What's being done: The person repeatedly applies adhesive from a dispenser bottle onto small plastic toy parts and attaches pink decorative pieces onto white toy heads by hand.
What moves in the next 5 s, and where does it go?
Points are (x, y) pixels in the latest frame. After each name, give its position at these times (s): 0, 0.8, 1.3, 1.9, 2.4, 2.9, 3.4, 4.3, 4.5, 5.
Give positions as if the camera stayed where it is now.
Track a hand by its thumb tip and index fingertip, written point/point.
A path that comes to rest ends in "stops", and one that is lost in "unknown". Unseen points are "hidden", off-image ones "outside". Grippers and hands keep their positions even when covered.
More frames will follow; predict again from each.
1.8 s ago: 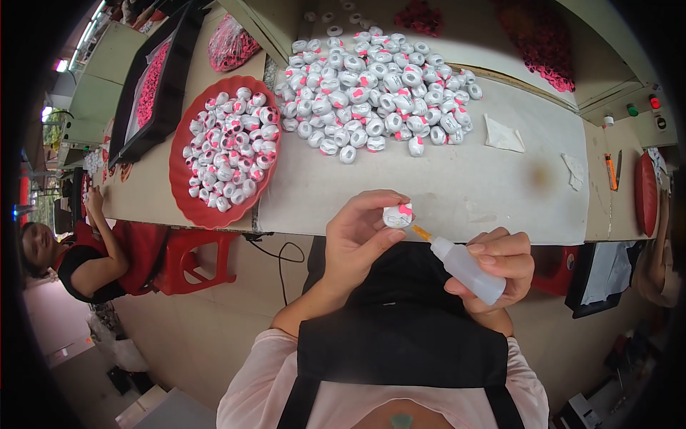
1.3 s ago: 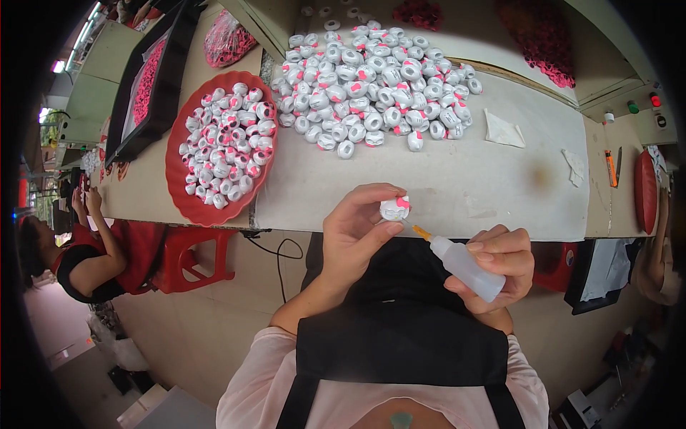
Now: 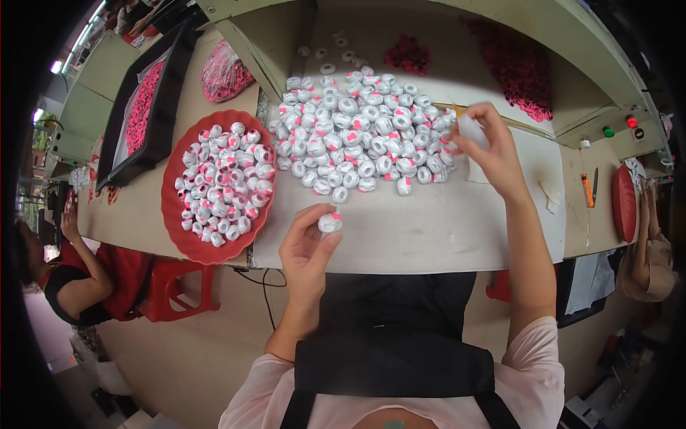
translucent glue bottle with orange needle tip: (472, 131) (441, 51) (465, 76) (446, 262) (445, 267) (439, 271) (438, 275) (439, 269) (425, 265) (438, 258)
white toy cat head with pink bow: (330, 223) (335, 225) (350, 238) (393, 255) (396, 264) (406, 279) (407, 275) (407, 274) (363, 258) hidden
tiny pink toy sunglasses: hidden hidden (436, 78) (401, 268) (396, 272) (402, 277) (408, 282) hidden hidden hidden
left hand: (339, 238)/(327, 210) (343, 242)/(334, 214) (356, 254)/(345, 222) (393, 264)/(395, 246) (397, 277)/(399, 257) (398, 289)/(404, 274) (401, 288)/(408, 268) (401, 288)/(406, 268) (362, 270)/(356, 250) (344, 207)/(333, 191)
right hand: (456, 139)/(459, 121) (425, 65)/(425, 52) (443, 87)/(444, 79) (413, 267)/(415, 261) (412, 268)/(423, 256) (409, 289)/(407, 269) (408, 287)/(407, 261) (414, 283)/(410, 262) (403, 273)/(395, 240) (437, 265)/(432, 233)

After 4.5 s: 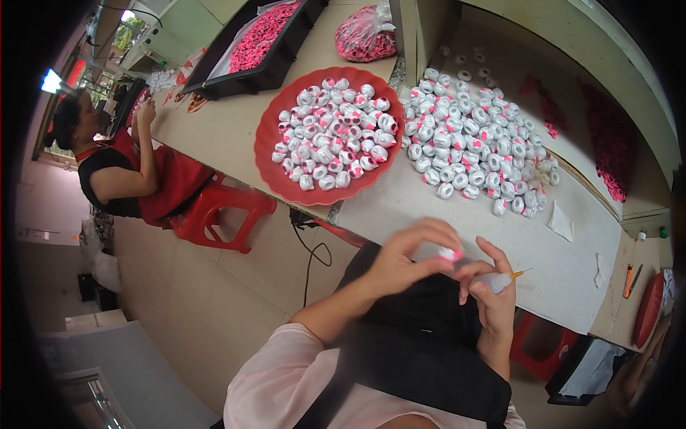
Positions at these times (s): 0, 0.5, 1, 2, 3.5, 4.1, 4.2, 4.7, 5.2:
translucent glue bottle with orange needle tip: (494, 282) (506, 280) (544, 292) (512, 312) (570, 224) (557, 128) (567, 130) (520, 266) (501, 266)
white toy cat head with pink bow: (445, 191) (443, 191) (465, 247) (470, 255) (437, 217) (444, 227) (446, 229) (463, 242) (464, 251)
tiny pink toy sunglasses: hidden hidden hidden hidden hidden hidden hidden (481, 259) (464, 260)
left hand: (444, 264)/(447, 243) (439, 204)/(438, 184) (459, 261)/(465, 238) (463, 272)/(471, 240) (434, 235)/(436, 199) (440, 245)/(441, 211) (444, 246)/(447, 212) (458, 256)/(464, 227) (459, 264)/(466, 242)
right hand: (474, 282)/(477, 250) (502, 286)/(508, 257) (531, 299)/(549, 286) (486, 323)/(522, 309) (557, 225)/(571, 213) (551, 134)/(554, 129) (558, 132)/(561, 129) (491, 260)/(495, 254) (473, 262)/(480, 257)

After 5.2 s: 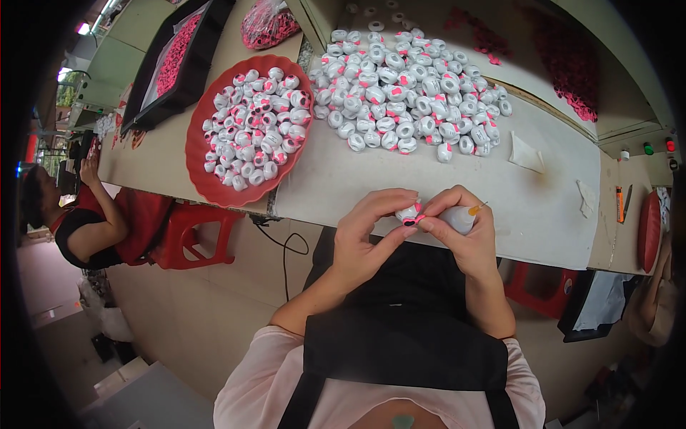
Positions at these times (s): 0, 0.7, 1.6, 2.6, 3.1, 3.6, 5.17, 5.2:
translucent glue bottle with orange needle tip: (459, 219) (445, 219) (449, 230) (458, 227) (469, 210) (483, 218) (481, 285) (481, 284)
white toy cat head with pink bow: (407, 212) (411, 221) (418, 228) (424, 227) hidden hidden hidden hidden
white toy cat head with pink bow: (372, 138) (372, 138) (372, 138) (372, 138) (372, 138) (376, 142) (420, 223) (420, 223)
tiny pink toy sunglasses: (413, 221) (411, 229) (415, 236) (420, 235) hidden hidden hidden hidden
left hand: (408, 227)/(409, 201) (402, 232)/(410, 212) (407, 237)/(417, 217) (418, 238)/(425, 218) (285, 162)/(263, 141) (376, 156)/(375, 140) (419, 243)/(421, 205) (420, 243)/(422, 206)
right hand: (424, 221)/(431, 214) (410, 235)/(415, 207) (419, 238)/(421, 214) (427, 241)/(430, 216) (437, 214)/(443, 174) (479, 230)/(484, 196) (447, 302)/(495, 279) (447, 301)/(494, 279)

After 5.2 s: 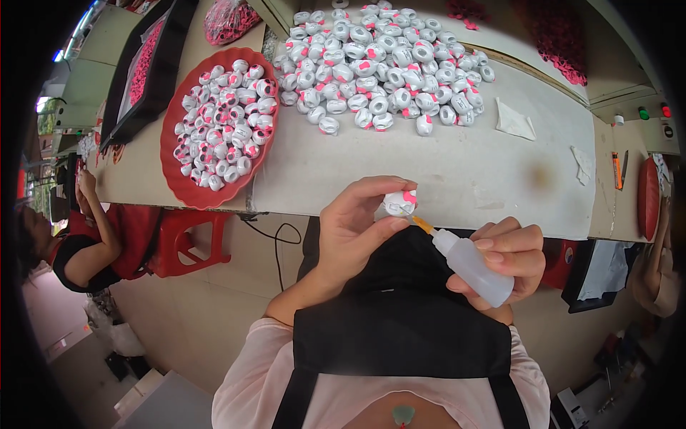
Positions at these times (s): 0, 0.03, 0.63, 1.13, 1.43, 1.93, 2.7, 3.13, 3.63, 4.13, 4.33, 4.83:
translucent glue bottle with orange needle tip: (474, 268) (474, 267) (491, 243) (491, 26) (516, 43) (468, 211) (458, 211) (455, 220) (455, 217) (462, 222) (459, 231) (475, 191)
white toy cat head with pink bow: (400, 204) (400, 204) (385, 192) (354, 178) (360, 177) (395, 194) (409, 211) (419, 230) (420, 217) (425, 221) (418, 231) hidden
tiny pink toy sunglasses: hidden hidden hidden hidden (490, 46) (414, 215) (405, 220) (411, 223) (417, 225) (425, 229) hidden hidden
left hand: (403, 225)/(400, 184) (404, 225)/(401, 185) (387, 211)/(382, 171) (360, 199)/(347, 158) (368, 196)/(357, 158) (397, 211)/(394, 177) (403, 227)/(406, 199) (408, 244)/(414, 227) (411, 232)/(418, 210) (419, 238)/(425, 215) (413, 246)/(419, 220) (258, 155)/(245, 135)
right hand: (437, 288)/(488, 261) (437, 288)/(488, 261) (461, 258)/(506, 230) (489, 30)/(491, 19) (495, 44)/(492, 41) (426, 217)/(429, 209) (421, 223)/(435, 204) (420, 243)/(421, 215) (420, 229)/(421, 204) (429, 232)/(432, 205) (424, 243)/(429, 216) (448, 199)/(458, 145)

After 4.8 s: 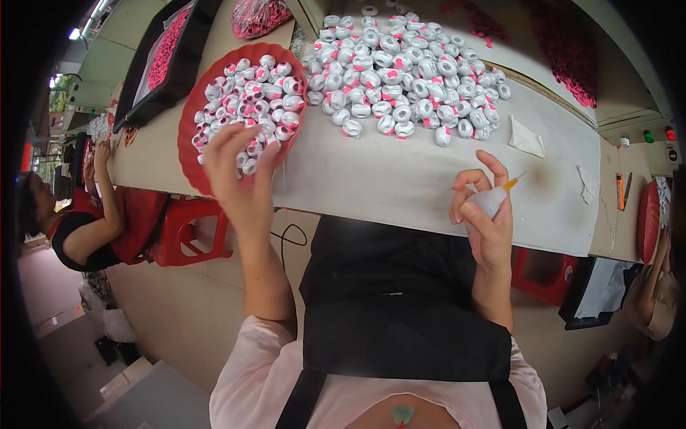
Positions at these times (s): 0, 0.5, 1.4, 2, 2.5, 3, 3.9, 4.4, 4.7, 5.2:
translucent glue bottle with orange needle tip: (488, 202) (501, 211) (491, 268) (489, 269) (484, 271) (536, 127) (529, 165) (479, 219) (476, 216) (470, 224)
white toy cat head with pink bow: (352, 128) (397, 174) (418, 207) (419, 207) (419, 207) (389, 183) (413, 189) (428, 208) (428, 211) (431, 222)
tiny pink toy sunglasses: hidden hidden hidden hidden hidden hidden (491, 156) (431, 217) (430, 218) (428, 230)
left hand: (283, 149)/(273, 127) (401, 185)/(395, 155) (423, 227)/(410, 187) (423, 228)/(416, 190) (424, 227)/(424, 193) (395, 203)/(387, 164) (415, 208)/(410, 171) (424, 214)/(434, 195) (424, 226)/(430, 200) (420, 234)/(431, 210)
right hand: (463, 208)/(474, 158) (495, 226)/(501, 186) (455, 283)/(503, 261) (456, 288)/(502, 262) (451, 287)/(496, 261) (524, 130)/(533, 119) (493, 164)/(493, 148) (445, 219)/(448, 214) (443, 218)/(451, 213) (430, 237)/(438, 207)

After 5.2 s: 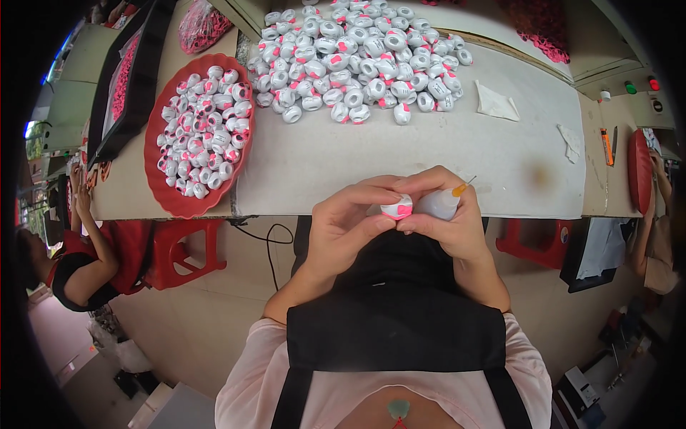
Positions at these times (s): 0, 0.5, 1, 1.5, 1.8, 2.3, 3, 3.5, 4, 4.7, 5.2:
translucent glue bottle with orange needle tip: (439, 204) (442, 209) (439, 207) (440, 202) (434, 196) (462, 189) (493, 230) (469, 247) (465, 251) (464, 242) (467, 6)
white toy cat head with pink bow: (397, 208) (400, 217) (400, 208) (399, 207) (379, 197) hidden hidden hidden hidden hidden hidden
white toy cat head with pink bow: (340, 113) (340, 113) (340, 113) (340, 113) (340, 113) (339, 112) (375, 179) (382, 189) (382, 188) (382, 186) (357, 166)
left hand: (387, 223)/(393, 196) (392, 230)/(399, 210) (391, 223)/(400, 197) (394, 223)/(399, 200) (362, 204)/(365, 187) (342, 124)/(329, 115) (379, 201)/(368, 158) (386, 212)/(376, 170) (387, 211)/(376, 169) (386, 203)/(383, 166) (360, 188)/(348, 144)
right hand: (399, 224)/(401, 191) (407, 229)/(409, 205) (404, 221)/(407, 193) (410, 219)/(411, 195) (405, 210)/(398, 172) (456, 196)/(464, 146) (467, 251)/(511, 215) (433, 265)/(481, 238) (431, 270)/(480, 241) (432, 262)/(479, 231) (450, 18)/(458, 10)

